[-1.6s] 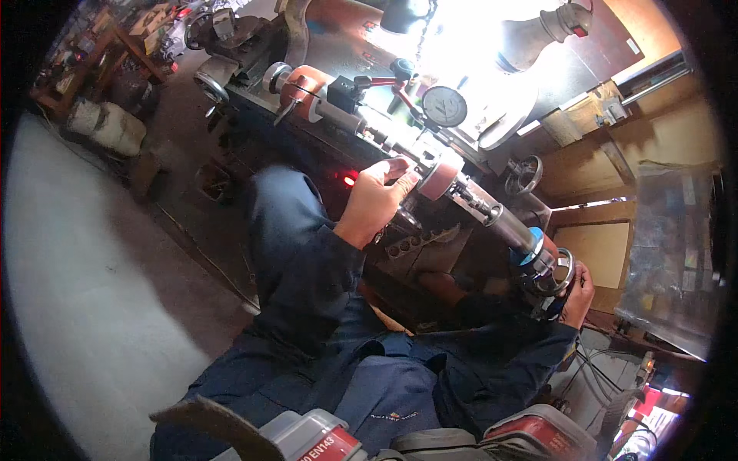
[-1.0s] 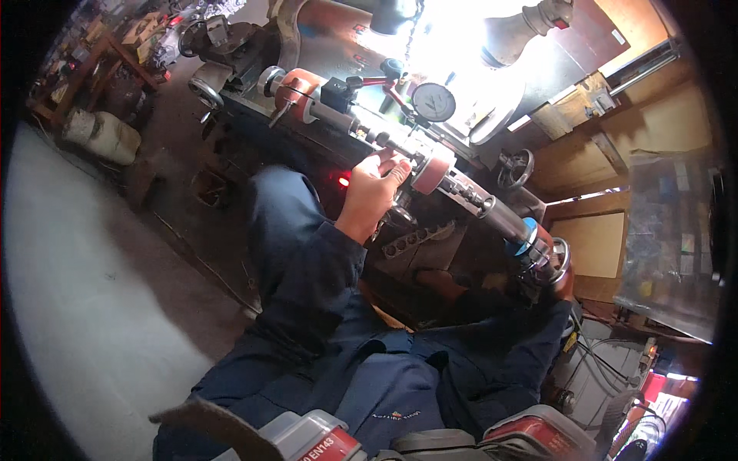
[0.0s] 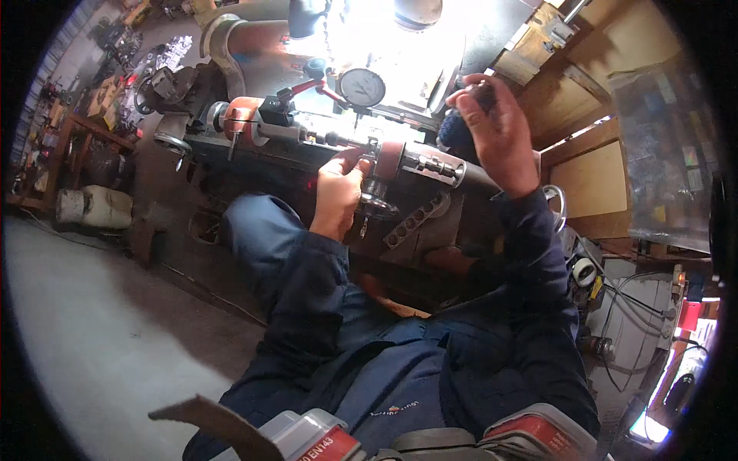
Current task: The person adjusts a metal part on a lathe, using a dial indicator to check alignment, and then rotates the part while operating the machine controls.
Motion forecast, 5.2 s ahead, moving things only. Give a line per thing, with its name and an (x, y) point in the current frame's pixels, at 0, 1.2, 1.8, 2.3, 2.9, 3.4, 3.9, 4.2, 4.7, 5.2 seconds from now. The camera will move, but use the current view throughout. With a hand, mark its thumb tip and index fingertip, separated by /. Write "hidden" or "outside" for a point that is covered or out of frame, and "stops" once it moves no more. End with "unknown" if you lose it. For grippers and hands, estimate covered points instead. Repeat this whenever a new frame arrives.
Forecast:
steel camshaft: (338, 139) (338, 139) (347, 142) (344, 143) (336, 140) (344, 140) (353, 141) (352, 142) hidden hidden
left hand: (367, 160)/(372, 155) (368, 160)/(371, 164) (360, 163)/(361, 168) (359, 179)/(360, 170) (340, 170)/(344, 169) (360, 112)/(364, 107) (304, 107)/(320, 117) (313, 105)/(320, 115) (355, 106)/(346, 113) (369, 119)/(378, 120)
right hand: (470, 100)/(473, 79) (585, 210)/(584, 198) (573, 221)/(568, 220) (552, 231)/(548, 233) (590, 231)/(594, 225) (586, 263)/(594, 261) (559, 195)/(564, 184) (557, 216)/(570, 205) stops

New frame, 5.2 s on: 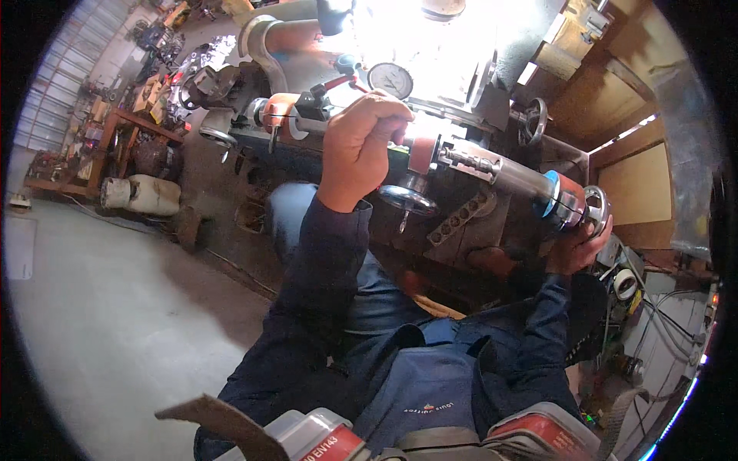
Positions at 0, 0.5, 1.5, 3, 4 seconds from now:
left hand: (397, 113)/(407, 114) (374, 105)/(383, 101) (344, 95)/(351, 84) (414, 124)/(386, 116) (367, 115)/(364, 102)
right hand: (594, 224)/(610, 215) (562, 227)/(574, 213) (595, 171)/(597, 187) (603, 184)/(600, 181) (594, 233)/(592, 224)

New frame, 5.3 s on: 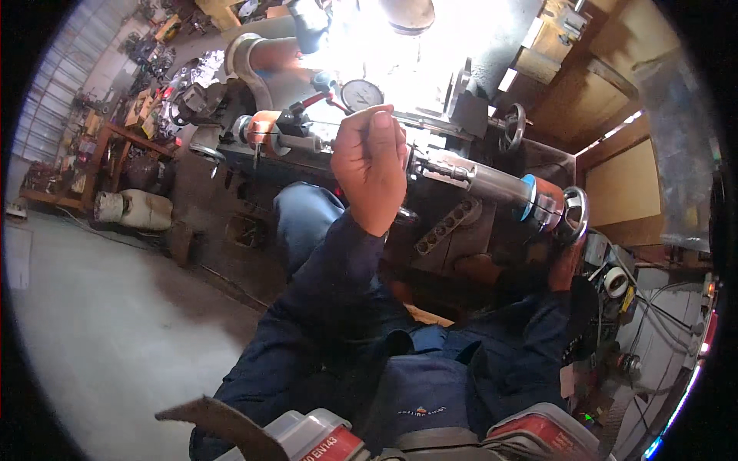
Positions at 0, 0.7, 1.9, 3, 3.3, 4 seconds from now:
steel camshaft: hidden (328, 146) hidden (351, 148) (354, 149) (333, 147)
long metal hex key: hidden hidden (431, 137) (325, 87) (313, 99) hidden
left hand: (384, 118)/(395, 113) (412, 118)/(411, 122) (416, 125)/(413, 118) (300, 78)/(301, 73) (254, 79)/(275, 73) (404, 101)/(405, 114)
right hand: (569, 228)/(564, 218) (562, 223)/(561, 212) (562, 222)/(564, 211) (565, 241)/(567, 225) (593, 227)/(593, 215) (584, 205)/(587, 186)

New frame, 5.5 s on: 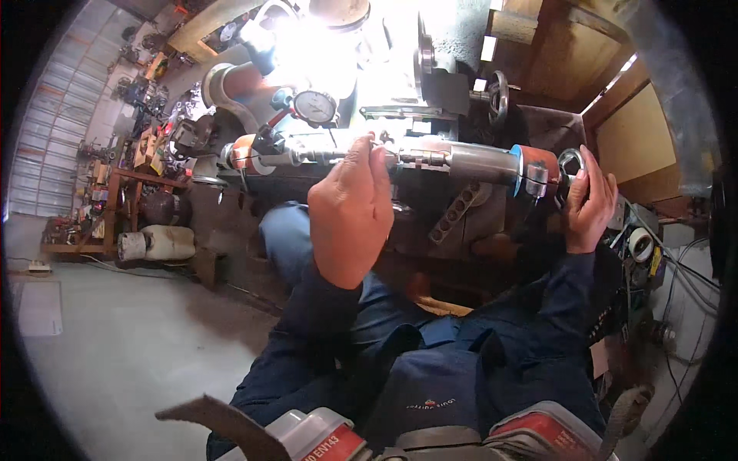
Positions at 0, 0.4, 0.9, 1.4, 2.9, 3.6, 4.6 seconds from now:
chrome spindle handwheel: (570, 179) (573, 177) (582, 176) (585, 176) (559, 180) stops
steel camshaft: (333, 156) (318, 155) (350, 150) (373, 148) (334, 155) stops
long metal hex key: (385, 149) (348, 174) (298, 210) hidden (420, 109) (396, 111) (407, 113)
left hand: (381, 153)/(371, 140) (372, 153)/(371, 132) (314, 186)/(284, 172) (266, 184)/(252, 164) (341, 166)/(350, 167) (356, 159)/(363, 158) (356, 158)/(353, 159)
right hand: (584, 171)/(585, 147) (597, 181)/(596, 159) (600, 178)/(597, 167) (575, 186)/(573, 183) (429, 71)/(422, 42) (395, 60)/(385, 62) (399, 61)/(400, 78)

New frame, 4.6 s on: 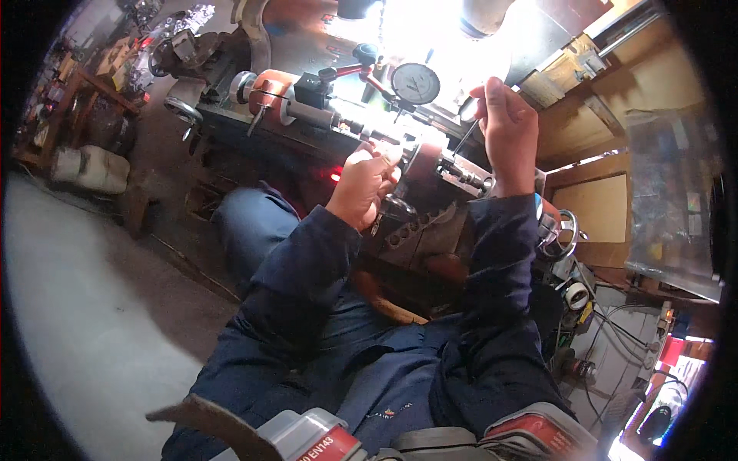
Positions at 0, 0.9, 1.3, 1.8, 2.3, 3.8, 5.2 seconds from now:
long metal hex key: (469, 131) hidden hidden hidden hidden (480, 147) (459, 147)
left hand: (394, 148)/(390, 147) (390, 138)/(389, 151) (399, 143)/(392, 146) (397, 145)/(389, 148) (398, 144)/(391, 147) (399, 145)/(400, 154) (403, 147)/(407, 156)
right hand: (490, 86)/(478, 99) (555, 233)/(559, 222) (556, 257)/(555, 255) (585, 228)/(575, 228) (549, 240)/(547, 236) (468, 143)/(469, 143) (465, 148)/(460, 141)

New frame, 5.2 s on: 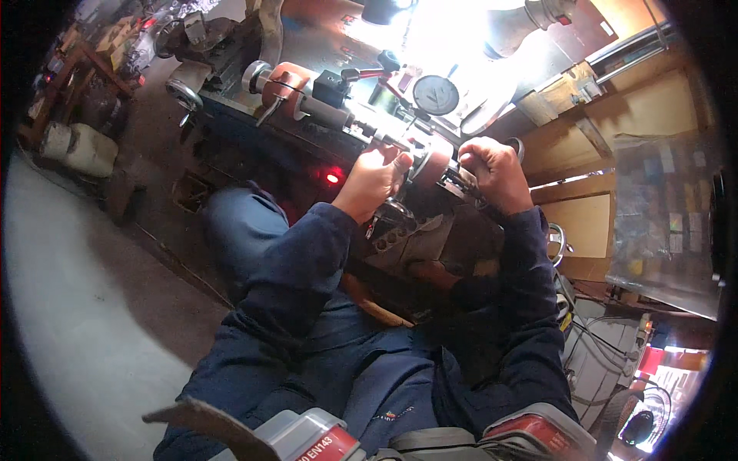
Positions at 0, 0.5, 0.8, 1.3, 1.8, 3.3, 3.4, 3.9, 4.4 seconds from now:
long metal hex key: (462, 158) (462, 159) (462, 159) (550, 186) hidden hidden hidden hidden hidden
left hand: (410, 153)/(412, 162) (409, 156)/(412, 163) (404, 150)/(404, 152) (409, 151)/(404, 163) (390, 141)/(396, 163) (379, 137)/(378, 153) (378, 137)/(378, 152) (387, 143)/(384, 155) (397, 149)/(393, 157)
right hand: (468, 159)/(464, 152) (466, 159)/(462, 153) (466, 160)/(462, 154) (554, 180)/(554, 174) (546, 251)/(547, 246) (548, 238)/(546, 233) (545, 238)/(543, 234) (537, 258)/(537, 256) (536, 263)/(536, 259)

